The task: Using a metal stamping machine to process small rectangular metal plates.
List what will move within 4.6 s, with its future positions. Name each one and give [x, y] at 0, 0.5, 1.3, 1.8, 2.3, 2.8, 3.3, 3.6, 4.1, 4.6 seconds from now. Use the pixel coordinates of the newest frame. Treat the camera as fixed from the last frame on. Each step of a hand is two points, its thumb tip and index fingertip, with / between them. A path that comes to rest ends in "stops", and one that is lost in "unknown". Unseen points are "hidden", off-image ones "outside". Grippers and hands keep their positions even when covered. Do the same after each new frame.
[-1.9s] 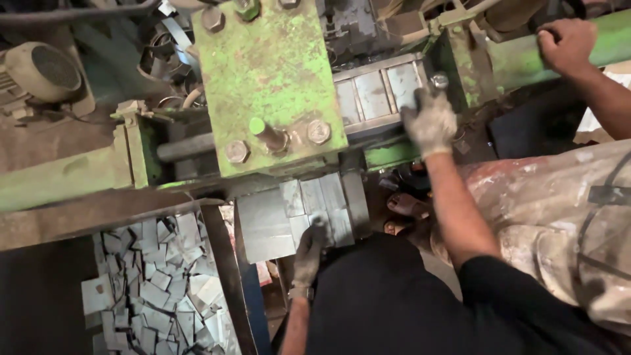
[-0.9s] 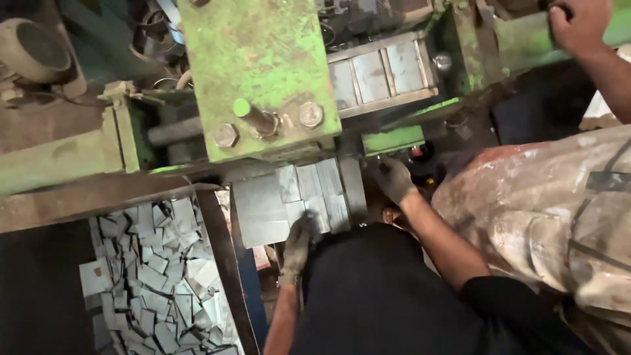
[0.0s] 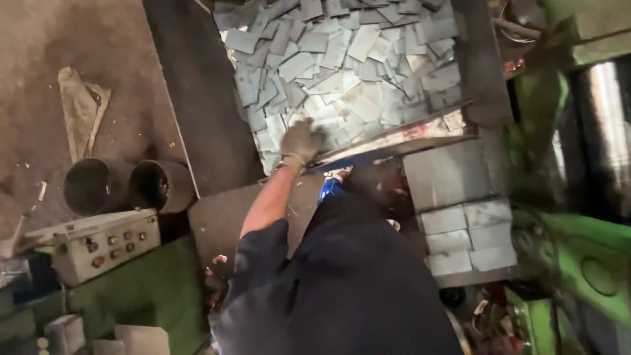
handful of grey metal plates: hidden hidden [233, 117] [254, 137] [316, 119] [335, 101] [356, 134] [367, 158] [350, 157] [364, 188]
left hand: [325, 137]/[311, 120] [274, 133]/[254, 123] [246, 130]/[243, 118] [253, 138]/[249, 126] [303, 101]/[323, 106] [303, 83]/[321, 82] [351, 125]/[372, 119] [359, 130]/[381, 134] [339, 136]/[355, 135] [317, 111]/[342, 117]
right hand: [434, 266]/[444, 251] [349, 99]/[347, 108] [320, 50]/[337, 54] [322, 72]/[332, 75] [322, 130]/[332, 124] [341, 121]/[355, 113] [349, 160]/[366, 147] [364, 174]/[387, 165] [353, 175]/[378, 163] [369, 198]/[395, 184]

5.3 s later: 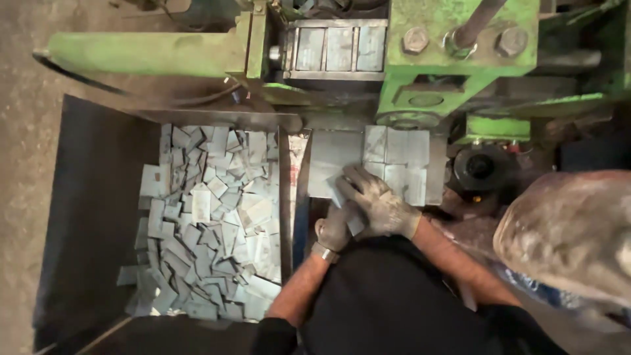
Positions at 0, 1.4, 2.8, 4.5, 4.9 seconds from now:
small grey metal plate: [310, 49] hidden [386, 175] [377, 187] [377, 187]
handful of grey metal plates: [344, 200] hidden [364, 181] [323, 207] [335, 199]
left hand: [350, 206]/[355, 194] [298, 204]/[296, 199] [372, 189]/[367, 173] [331, 217]/[329, 219] [338, 203]/[337, 207]
right hand: [357, 237]/[339, 179] [332, 63]/[338, 58] [396, 179]/[401, 168] [335, 54]/[357, 59] [344, 66]/[347, 56]

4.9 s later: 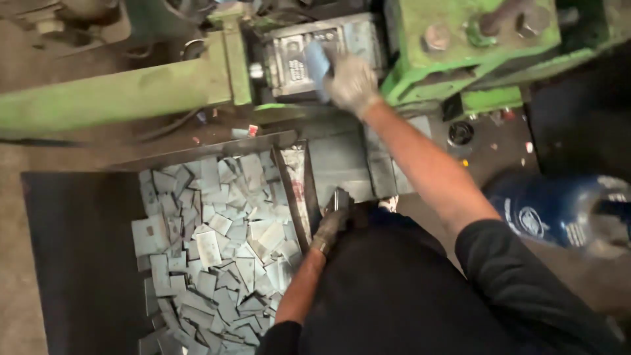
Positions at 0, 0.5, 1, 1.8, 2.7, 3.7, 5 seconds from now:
small grey metal plate: [317, 67] [410, 197] [405, 175] hidden [408, 177] hidden hidden
small grey metal plate: [361, 41] [361, 41] [361, 41] [361, 41] [424, 186] [412, 178] [402, 180]
handful of grey metal plates: [340, 200] [350, 193] [360, 189] [352, 196] [364, 188] [372, 181] hidden
left hand: [345, 204]/[343, 207] [360, 197]/[359, 187] [368, 204]/[371, 196] [364, 201]/[356, 192] [374, 189]/[360, 175] [379, 190]/[370, 179] [296, 197]/[304, 181]
right hand: [332, 75]/[331, 61] [421, 199]/[425, 188] [414, 177]/[416, 162] [337, 131]/[343, 106] [427, 194]/[431, 183] [427, 196]/[424, 166] [301, 100]/[271, 43]

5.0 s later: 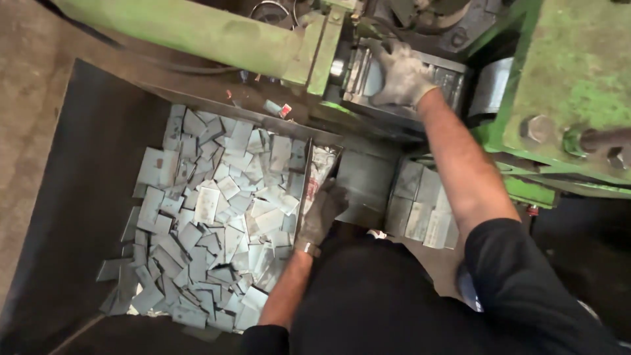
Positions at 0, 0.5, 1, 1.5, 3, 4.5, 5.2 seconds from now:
left hand: [321, 191]/[334, 180] [317, 190]/[328, 182] [319, 188]/[331, 182] [316, 200]/[327, 193] [383, 226]/[391, 220] [317, 273]/[315, 263] [268, 301]/[244, 310]
right hand: [374, 106]/[372, 40] [406, 102]/[411, 44] [430, 101]/[434, 63] [380, 80]/[385, 51] [525, 205]/[519, 201] [432, 259]/[432, 256] [295, 204]/[302, 184]

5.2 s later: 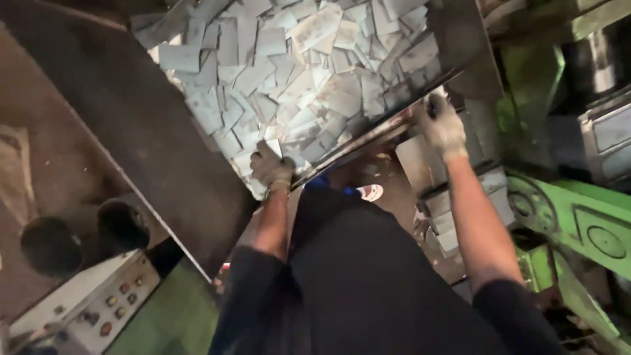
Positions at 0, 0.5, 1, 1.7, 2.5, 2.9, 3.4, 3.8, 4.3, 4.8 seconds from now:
small grey metal plate: outside outside outside outside outside outside outside [505, 280] [516, 260] [521, 258]
handful of grey metal plates: [271, 151] [262, 152] [258, 154] [302, 109] [475, 294] [459, 261] [424, 258] [433, 260] [422, 244] [450, 217]
left hand: [289, 160]/[262, 146] [274, 153]/[256, 141] [269, 152]/[254, 142] [309, 120]/[301, 109] [444, 276]/[446, 278] [455, 272]/[454, 268] [429, 262]/[428, 262] [440, 269]/[433, 274] [427, 253]/[422, 256] [455, 232]/[450, 222]
right hand: [415, 111]/[433, 101] [408, 62]/[437, 45] [427, 66]/[448, 41] [439, 69]/[451, 42] [462, 335]/[529, 338] outside outside [511, 301]/[524, 291] [495, 270]/[527, 272] [493, 263]/[530, 272]

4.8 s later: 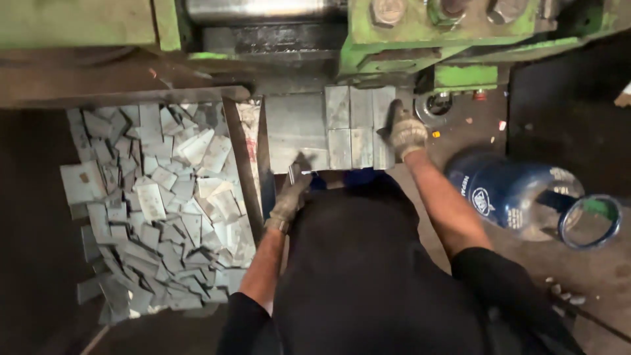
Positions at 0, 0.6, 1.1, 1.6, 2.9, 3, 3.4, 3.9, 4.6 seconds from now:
small grey metal plate: hidden hidden hidden hidden hidden hidden [465, 65] [328, 111] [327, 105]
small grey metal plate: hidden hidden [473, 70] [355, 113] [354, 104] stops
handful of grey metal plates: [295, 174] [282, 167] [287, 159] [311, 124] [303, 116] [303, 118] [306, 123] [306, 118] [307, 116]
left hand: [306, 176]/[306, 170] [288, 163]/[296, 162] [298, 158]/[294, 153] [320, 127]/[308, 110] [316, 118]/[306, 102] [316, 121]/[307, 103] [315, 127]/[305, 107] [315, 127]/[307, 107] [316, 128]/[306, 101]
right hand: [379, 131]/[402, 98] outside [479, 79]/[488, 67] [366, 128]/[369, 123] outside outside [472, 62]/[487, 40] [340, 125]/[344, 119] [321, 136]/[335, 99]

